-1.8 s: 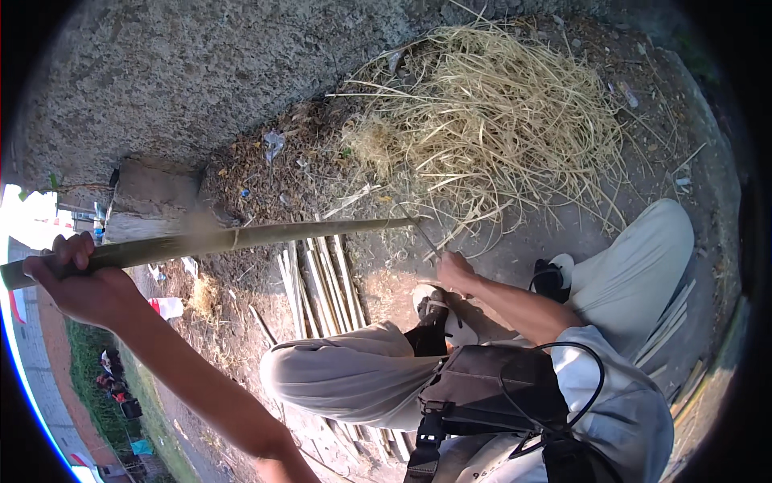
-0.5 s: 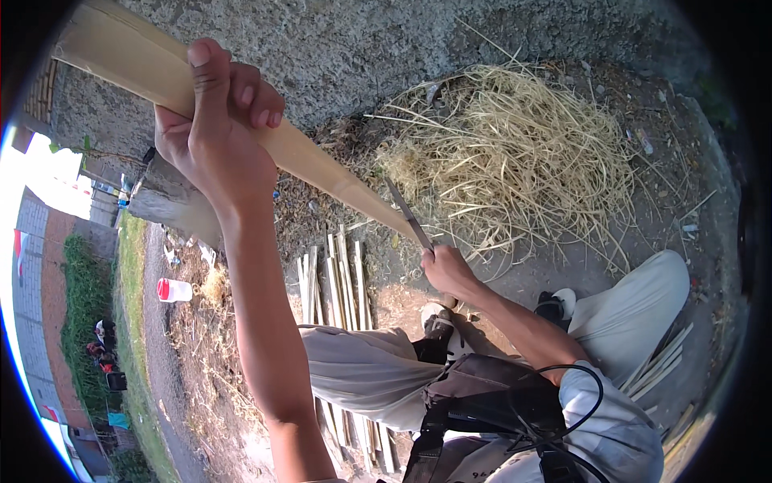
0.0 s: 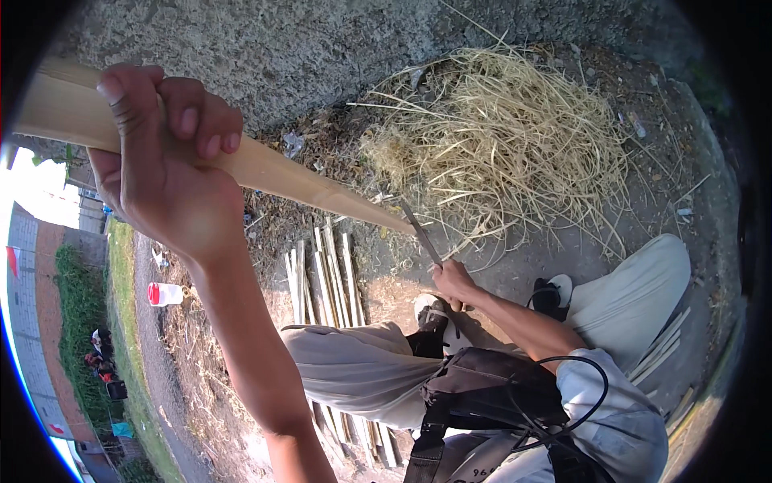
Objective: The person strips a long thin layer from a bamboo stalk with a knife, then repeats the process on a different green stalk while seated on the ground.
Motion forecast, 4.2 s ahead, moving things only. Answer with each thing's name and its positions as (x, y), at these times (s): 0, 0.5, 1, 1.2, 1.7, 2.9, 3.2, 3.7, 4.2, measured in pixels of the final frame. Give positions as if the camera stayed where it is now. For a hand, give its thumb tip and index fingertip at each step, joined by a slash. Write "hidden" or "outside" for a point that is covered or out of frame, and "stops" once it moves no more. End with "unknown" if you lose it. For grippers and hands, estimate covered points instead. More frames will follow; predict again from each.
long knife with wooden handle: (423, 238) (349, 207) (333, 214) (406, 237) (374, 232) (428, 248) (375, 270) (442, 227) (427, 69)
wide split bamboo slat: (321, 193) (296, 190) (285, 200) (271, 203) (274, 208) (262, 204) (261, 201) (235, 243) (184, 259)
left hand: (119, 74)/(156, 71) (89, 121)/(111, 115) (84, 142)/(102, 139) (83, 153)/(100, 153) (79, 174)/(92, 176) (87, 159)/(99, 162) (88, 152)/(99, 156) (83, 225)/(94, 218) (29, 328)/(35, 318)
right hand: (429, 256)/(436, 269) (386, 250)/(385, 246) (373, 246)/(378, 248) (414, 256)/(419, 260) (393, 262)/(396, 260) (424, 268)/(429, 269) (400, 290)/(403, 289) (476, 234)/(475, 230) (452, 183)/(476, 132)

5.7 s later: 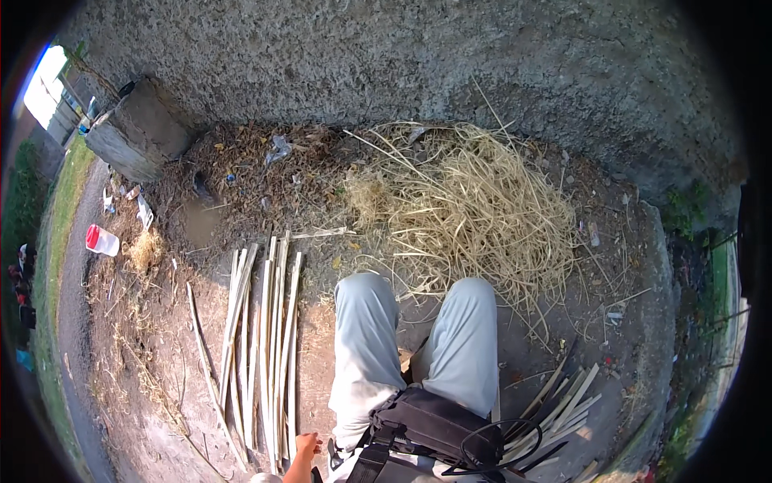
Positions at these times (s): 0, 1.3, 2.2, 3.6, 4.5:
long knife with wooden handle: hidden hidden (424, 239) (456, 265) (461, 265)
left hand: (317, 431)/(318, 434) (329, 406)/(331, 407) (329, 432)/(330, 432) (280, 410)/(266, 403) (272, 412)/(269, 411)
right hand: (522, 453)/(517, 461) (536, 434)/(533, 439) (427, 275)/(431, 274) (449, 275)/(450, 279) (456, 280)/(457, 283)

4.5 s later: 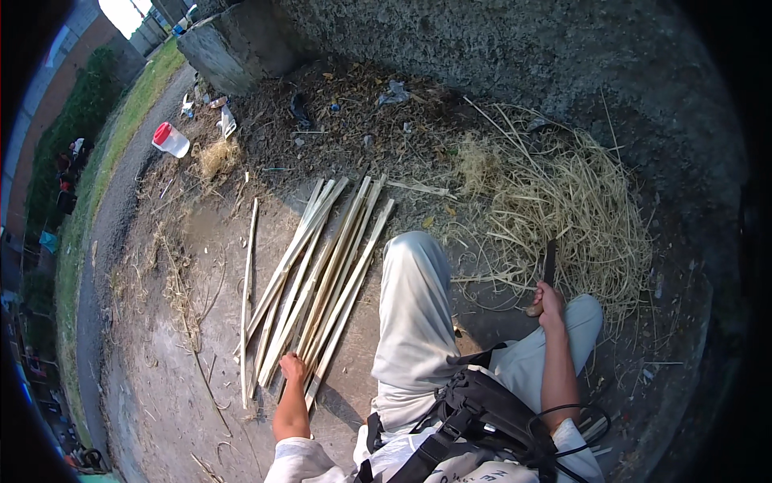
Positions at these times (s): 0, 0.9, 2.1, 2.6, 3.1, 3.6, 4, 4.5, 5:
long knife with wooden handle: (549, 266) (550, 262) (549, 259) (538, 252) (539, 251) (539, 244) (539, 245) (539, 245) (514, 234)
narrow green bamboo slat: (328, 278) (297, 296) (310, 169) (425, 163) (454, 129) (457, 120) (463, 118) (492, 132) (492, 133)
left hand: (298, 355)/(295, 352) (262, 337)/(261, 344) (211, 193)/(218, 181) (396, 126)/(407, 121) (448, 129)/(458, 123) (452, 133)/(466, 128) (462, 137)/(474, 134) (469, 167)/(479, 100) (501, 128)/(511, 121)
right hand: (539, 279)/(539, 282) (537, 269)/(537, 275) (535, 264)/(534, 269) (524, 262)/(524, 268) (524, 262)/(524, 265) (524, 258)/(523, 261) (523, 257)/(523, 259) (524, 257)/(522, 260) (507, 259)/(508, 264)

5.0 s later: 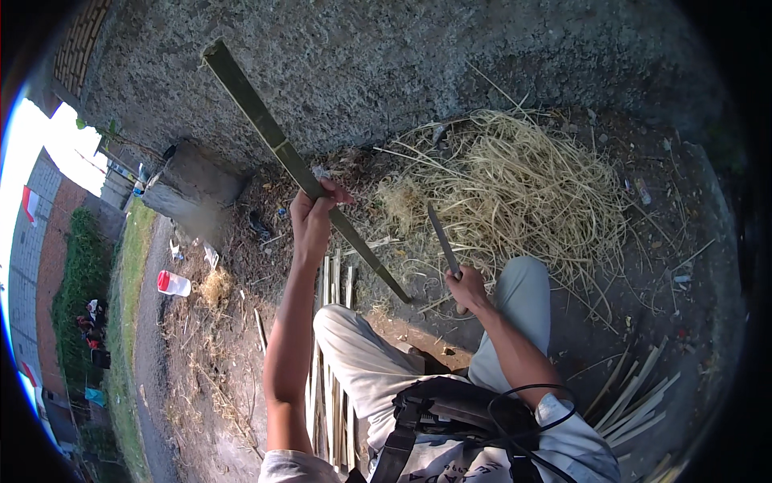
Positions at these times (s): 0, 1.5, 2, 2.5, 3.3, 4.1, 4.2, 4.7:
long knife with wooden handle: (446, 246) (371, 260) (405, 267) (386, 268) (389, 267) (393, 264) (394, 266) (388, 269)
narrow green bamboo slat: (326, 203) (318, 242) (319, 255) (310, 266) (316, 268) (316, 269) (317, 270) (316, 280)
left hand: (332, 193)/(334, 184) (276, 207)/(288, 234) (273, 224)/(288, 248) (258, 241)/(276, 264) (262, 244)/(282, 268) (261, 246)/(282, 271) (263, 247)/(282, 271) (259, 257)/(277, 280)
right hand: (449, 271)/(455, 274) (395, 287)/(401, 299) (407, 282)/(403, 296) (399, 281)/(393, 299) stops

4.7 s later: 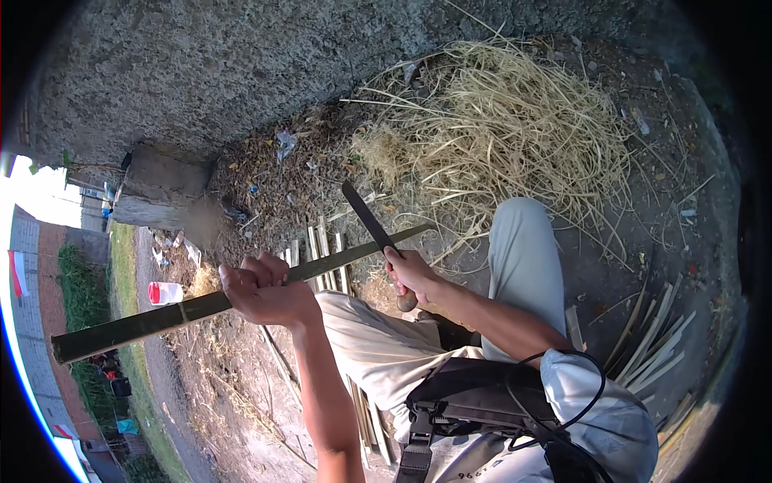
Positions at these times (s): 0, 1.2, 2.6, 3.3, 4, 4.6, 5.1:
long knife with wooden handle: (378, 233) (374, 225) (384, 201) (392, 205) (392, 211) (374, 215) (368, 220)
narrow green bamboo slat: (293, 274) (292, 270) (288, 179) (299, 214) (281, 235) (266, 246) (274, 251)
left hand: (217, 263)/(246, 285) (226, 264)/(252, 290) (231, 156)/(287, 160) (229, 216)/(296, 212) (212, 256)/(275, 233) (216, 263)/(279, 237) (205, 275)/(266, 250)
right hand: (388, 242)/(390, 264) (385, 243)/(394, 264) (412, 234)/(418, 241) (410, 236)/(417, 245) (415, 236)/(413, 231) (401, 247)/(403, 214) (397, 254)/(392, 216)

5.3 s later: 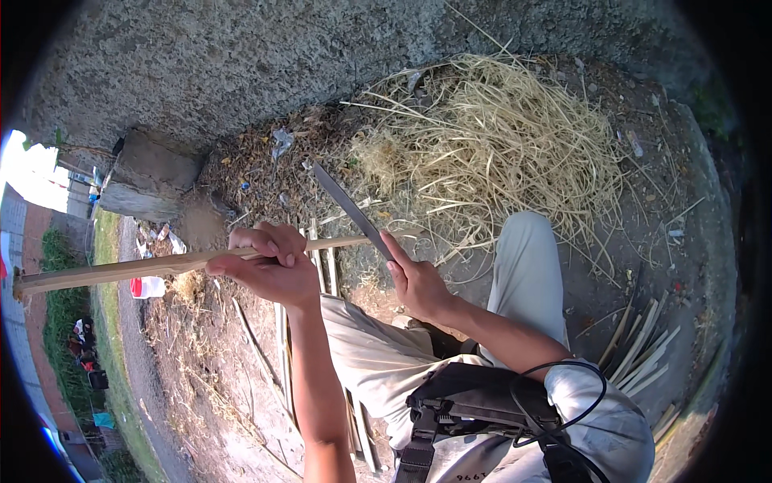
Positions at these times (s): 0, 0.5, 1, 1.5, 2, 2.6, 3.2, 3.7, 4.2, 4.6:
long knife with wooden handle: (365, 226) (329, 220) (318, 232) (338, 227) (364, 221) (392, 213) (388, 239) (386, 244) (387, 241) (358, 258)
narrow green bamboo slat: (275, 250) (279, 253) (284, 259) (285, 260) (292, 258) (297, 251) (295, 276) (298, 299) (293, 299) (292, 305)
left hand: (201, 270)/(266, 245) (208, 273)/(273, 249) (206, 279)/(267, 255) (209, 286)/(273, 256) (207, 286)/(273, 258) (213, 283)/(284, 250) (187, 311)/(256, 282) (195, 343)/(257, 317) (174, 354)/(232, 326) (172, 360)/(224, 339)
right hand: (392, 262)/(388, 226) (384, 278)/(369, 236) (383, 296)/(358, 246) (394, 286)/(373, 237) (406, 273)/(389, 229) (412, 257)/(408, 223) (414, 283)/(401, 245) (417, 288)/(406, 252) (417, 286)/(406, 253) (408, 292)/(384, 262)

